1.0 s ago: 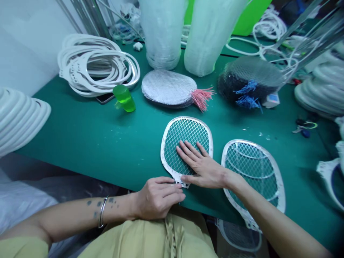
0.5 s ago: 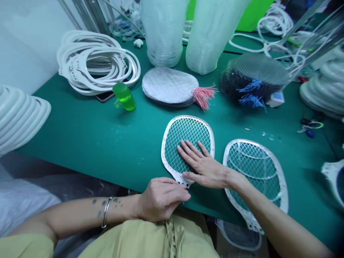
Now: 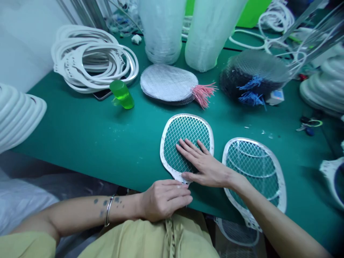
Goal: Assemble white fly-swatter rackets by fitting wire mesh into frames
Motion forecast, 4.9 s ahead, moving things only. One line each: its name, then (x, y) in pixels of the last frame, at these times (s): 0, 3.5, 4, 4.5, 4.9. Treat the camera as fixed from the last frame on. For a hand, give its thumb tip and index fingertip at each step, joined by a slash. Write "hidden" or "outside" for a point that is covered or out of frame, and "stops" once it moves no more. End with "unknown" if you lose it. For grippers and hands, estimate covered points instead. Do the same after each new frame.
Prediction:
left hand: (187, 203)/(192, 200) (173, 109)/(175, 108) (186, 112)/(185, 113) (187, 111)/(185, 113) (188, 110)/(187, 113)
right hand: (182, 174)/(177, 146) (187, 169)/(183, 168) (185, 161)/(179, 161) stops

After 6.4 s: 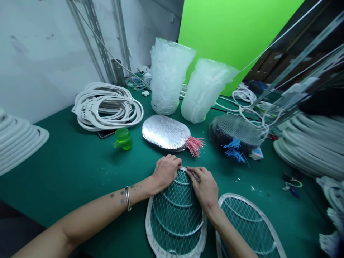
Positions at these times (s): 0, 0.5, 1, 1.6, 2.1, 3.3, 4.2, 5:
white racket frame with mesh and blue wire: (176, 209) (176, 209) (176, 209) (176, 209) (176, 211) (177, 206) (178, 202) (177, 212)
clear ribbed plastic mesh insert: (176, 206) (176, 208) (176, 208) (176, 209) (178, 200) (178, 199) (179, 196) (177, 208)
left hand: (180, 164)/(179, 167) (178, 165)/(180, 168) (179, 164)/(179, 166) (178, 165)/(179, 166) (178, 172)/(176, 170) (142, 237)/(163, 255) (140, 256)/outside (179, 168)/(175, 166)
right hand: (189, 170)/(187, 168) (188, 168)/(190, 171) (188, 168)/(190, 172) (187, 168)/(191, 172) (203, 182)/(207, 180) outside (173, 254)/(182, 257) (184, 163)/(188, 169)

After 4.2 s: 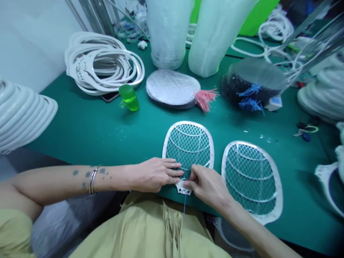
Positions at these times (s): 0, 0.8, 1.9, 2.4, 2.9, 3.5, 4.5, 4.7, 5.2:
clear ribbed plastic mesh insert: (188, 150) (186, 160) (194, 150) (194, 150) (194, 150) (194, 150) hidden hidden hidden
silver mesh sheet with red wire: (173, 87) (173, 87) (173, 87) (172, 89) (174, 79) (200, 153) (199, 151) (198, 149) (192, 148)
left hand: (161, 183)/(181, 185) (188, 124)/(184, 123) (178, 96)/(179, 91) (181, 89)/(176, 81) (183, 93)/(181, 73) (178, 152)/(198, 155) (205, 149)/(204, 132) (203, 148)/(203, 132) (198, 149)/(199, 131)
right hand: (186, 183)/(193, 183) (193, 121)/(197, 126) (213, 142)/(211, 131) (198, 91)/(199, 95) (200, 73)/(202, 80) (209, 177)/(203, 168) (202, 167)/(199, 164) (199, 166)/(197, 163) (211, 184)/(202, 183)

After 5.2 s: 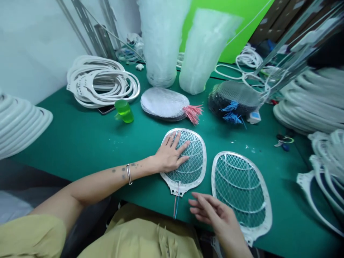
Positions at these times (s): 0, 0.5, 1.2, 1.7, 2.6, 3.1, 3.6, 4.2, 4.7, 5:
white racket frame with ribbed mesh: (240, 191) (240, 191) (240, 191) (240, 191) (240, 191) (242, 184) (245, 169) (184, 163) (182, 158) (183, 157)
left hand: (189, 157)/(190, 140) (180, 152)/(182, 137) (171, 210)/(176, 208) unknown
right hand: (199, 192)/(193, 192) (176, 182)/(180, 149) (176, 187)/(176, 152) (175, 188)/(176, 152) (184, 176)/(190, 153) unknown

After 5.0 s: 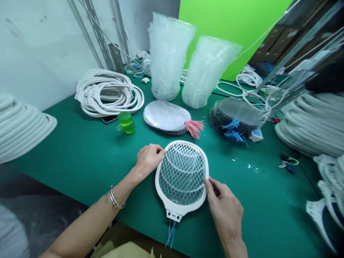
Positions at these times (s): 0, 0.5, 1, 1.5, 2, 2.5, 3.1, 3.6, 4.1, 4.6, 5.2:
small green bottle: (126, 123) (126, 123) (126, 123) (126, 123) (126, 123) (126, 123) (130, 124) (171, 201) (160, 194) (163, 197) (153, 174)
left hand: (165, 151)/(164, 154) (165, 152)/(162, 156) (164, 154)/(160, 158) (164, 154)/(159, 154) (164, 180)/(168, 149) (164, 182)/(167, 150) (142, 131)/(135, 116) (178, 214)/(185, 189) (176, 205)/(177, 171) (176, 218)/(182, 198) (166, 194)/(170, 176)
right hand: (208, 179)/(208, 178) (208, 180)/(209, 182) (209, 180)/(208, 184) (208, 180)/(211, 181) (187, 205)/(204, 168) (184, 202)/(203, 167) unknown

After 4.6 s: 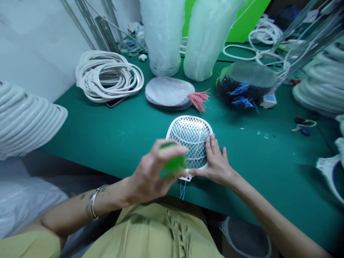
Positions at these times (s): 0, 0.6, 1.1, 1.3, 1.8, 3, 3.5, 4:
small green bottle: (172, 159) (161, 142) (162, 123) (168, 112) (197, 102) (225, 142) (220, 166) (141, 108)
left hand: (185, 173)/(189, 154) (174, 158)/(176, 141) (173, 135)/(173, 119) (178, 121)/(176, 106) (207, 114)/(211, 98) (231, 164)/(244, 143) (219, 183)/(236, 175) (154, 115)/(143, 97)
right hand: (189, 168)/(208, 137) (189, 169)/(208, 137) (189, 170)/(208, 139) (191, 170)/(208, 137) (192, 172)/(208, 139) (217, 147)/(210, 129) (211, 147)/(208, 131) (212, 148)/(214, 133)

